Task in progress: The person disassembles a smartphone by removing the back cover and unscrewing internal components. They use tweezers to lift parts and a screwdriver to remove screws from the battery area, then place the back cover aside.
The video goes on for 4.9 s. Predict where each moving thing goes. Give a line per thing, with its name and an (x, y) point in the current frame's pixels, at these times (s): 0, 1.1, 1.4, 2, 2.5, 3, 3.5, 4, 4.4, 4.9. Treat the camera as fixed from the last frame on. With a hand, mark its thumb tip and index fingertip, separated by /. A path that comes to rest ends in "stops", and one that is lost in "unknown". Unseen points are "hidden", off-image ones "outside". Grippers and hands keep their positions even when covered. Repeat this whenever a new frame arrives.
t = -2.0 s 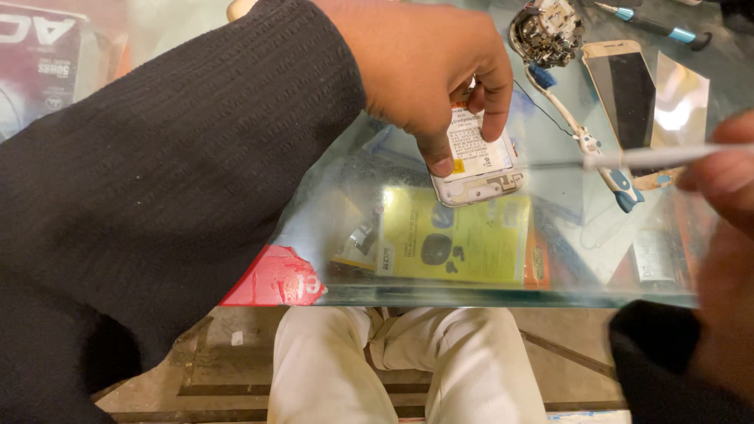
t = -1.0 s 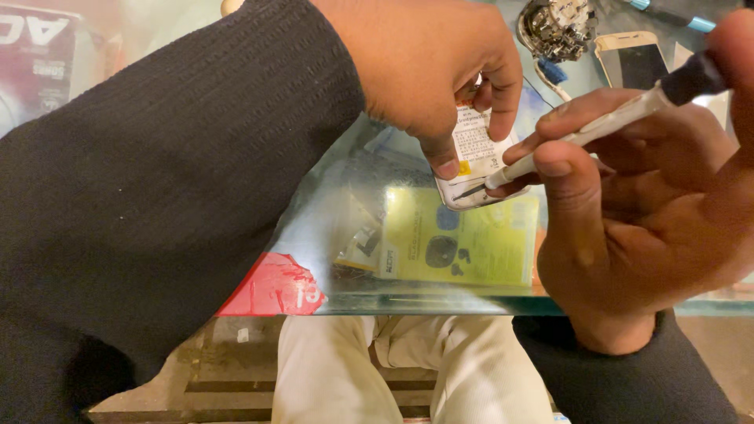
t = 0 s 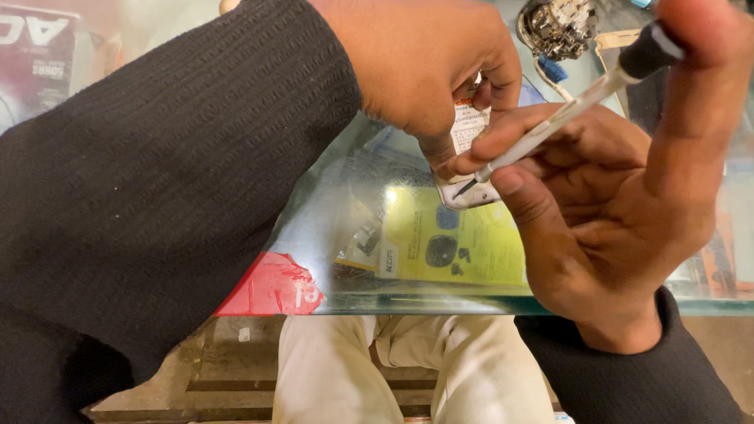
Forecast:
right hand: (494, 157)/(695, 21) (469, 173)/(723, 2) (502, 178)/(719, 58) (483, 179)/(712, 26) (488, 181)/(710, 42) (497, 169)/(709, 42) (497, 164)/(708, 34) (510, 155)/(719, 51) (501, 168)/(717, 47) (500, 172)/(711, 47)

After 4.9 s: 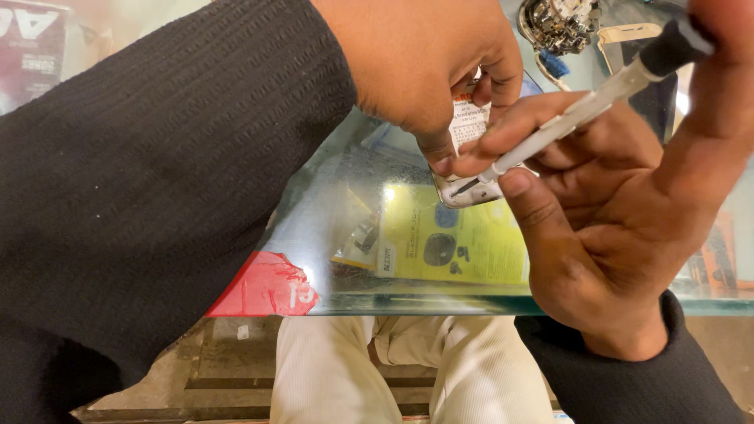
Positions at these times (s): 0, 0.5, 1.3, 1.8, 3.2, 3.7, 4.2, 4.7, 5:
white precision screwdriver with black cap: (580, 113) (571, 109) (571, 105) (651, 118) (679, 109) (683, 109) (684, 114) (601, 162) (581, 163)
left hand: (436, 172)/(487, 118) (441, 159)/(500, 100) (438, 168)/(496, 103) (437, 176)/(499, 125) (426, 174)/(512, 167) stops
right hand: (498, 171)/(719, 43) (471, 159)/(721, 16) (488, 164)/(739, 5) (549, 139)/(728, 63) (611, 146)/outside (618, 133)/outside (603, 165)/(718, 117) (551, 177)/(556, 175) (542, 178)/(550, 174)

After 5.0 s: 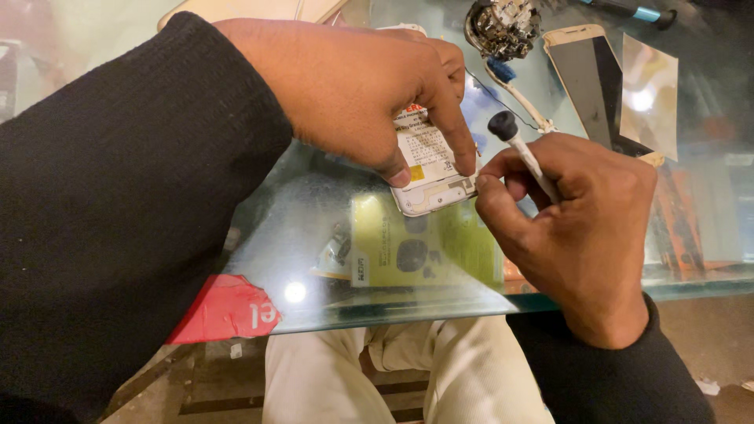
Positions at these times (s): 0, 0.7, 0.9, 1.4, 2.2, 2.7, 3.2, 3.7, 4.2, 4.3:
white precision screwdriver with black cap: (533, 165) (686, 244) (586, 296) (522, 296) stops
left hand: (396, 186)/(472, 170) (393, 190)/(470, 177) (411, 191)/(461, 174) (408, 197)/(462, 184) (408, 201)/(460, 184) (406, 205)/(466, 190) (408, 205)/(464, 190) (409, 208)/(466, 191) (407, 204)/(465, 183) (409, 205)/(464, 183)
right hand: (498, 182)/(505, 178) (696, 224)/(635, 224) (562, 239)/(566, 221) (502, 281)/(530, 257) (492, 275)/(514, 252) (494, 277)/(517, 253) (487, 271)/(510, 248) (487, 274)/(508, 250) (489, 267)/(511, 249) (490, 268)/(512, 246)

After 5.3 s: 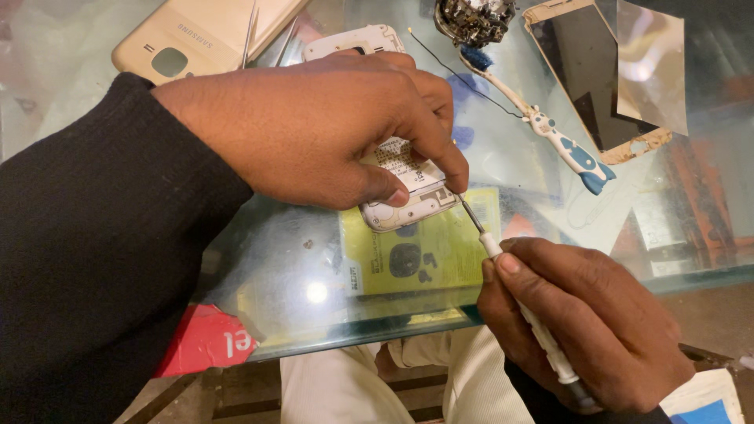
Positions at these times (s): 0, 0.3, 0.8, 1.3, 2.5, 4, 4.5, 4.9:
white precision screwdriver with black cap: (523, 302) (521, 302) (529, 302) (528, 299) (533, 301) (574, 301) (655, 303) (595, 185)
white smartphone with exposed battery: (384, 133) (384, 133) (384, 132) (384, 132) (385, 133) (389, 133) (404, 124) (404, 124)
left hand: (398, 211)/(456, 188) (398, 211)/(456, 183) (398, 211)/(450, 185) (399, 210)/(450, 187) (398, 213)/(458, 193) (461, 221)/(483, 172) (464, 148)/(453, 129) (347, 45)/(337, 36)
right hand: (491, 269)/(507, 254) (486, 268)/(503, 251) (491, 269)/(510, 253) (491, 275)/(509, 254) (494, 277)/(515, 255) (527, 258)/(556, 247) (634, 259)/(636, 231) outside

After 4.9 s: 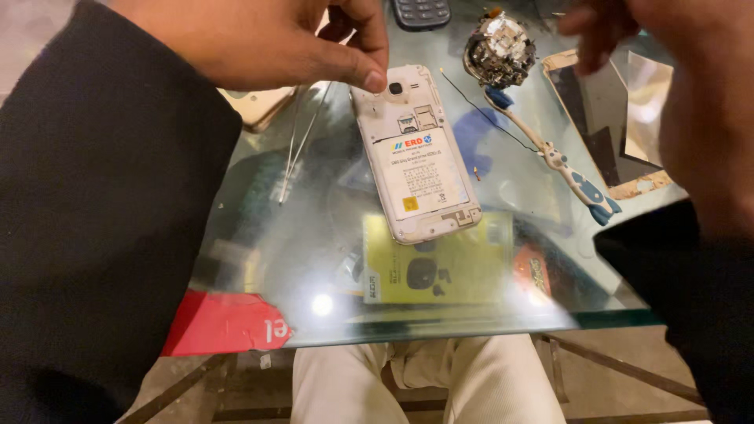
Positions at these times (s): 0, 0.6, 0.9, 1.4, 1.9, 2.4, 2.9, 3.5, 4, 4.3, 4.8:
white precision screwdriver with black cap: (582, 212) (517, 71) (530, 66) (639, 12) outside outside outside (585, 4) outside outside outside
left hand: (379, 82)/(370, 73) (307, 65)/(291, 43) (299, 84)/(273, 66) outside (508, 24)/(514, 18) (507, 12)/(511, 6) outside outside outside (368, 3)/outside (375, 2)/outside
right hand: (662, 53)/(617, 56) (475, 87)/(461, 75) (480, 79)/(463, 67) outside outside outside (572, 13)/(583, 0) (569, 19)/(563, 25) (576, 8)/(566, 24) (595, 0)/(578, 17) outside/(573, 11)

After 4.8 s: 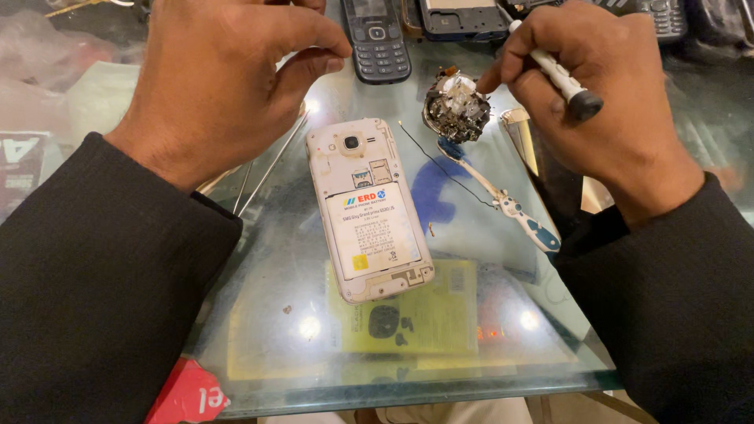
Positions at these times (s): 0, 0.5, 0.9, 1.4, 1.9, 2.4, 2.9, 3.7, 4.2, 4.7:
white precision screwdriver with black cap: (543, 59) (549, 58) (538, 66) (538, 66) (549, 58) (539, 65) (540, 70) stops
right hand: (532, 63)/(519, 76) (524, 62)/(518, 78) (519, 70)/(510, 80) (513, 70)/(506, 82) (528, 62)/(519, 77) (513, 68)/(510, 81) (512, 75)/(508, 85) (505, 75)/(506, 88) (513, 68)/(512, 83) (512, 73)/(513, 91)

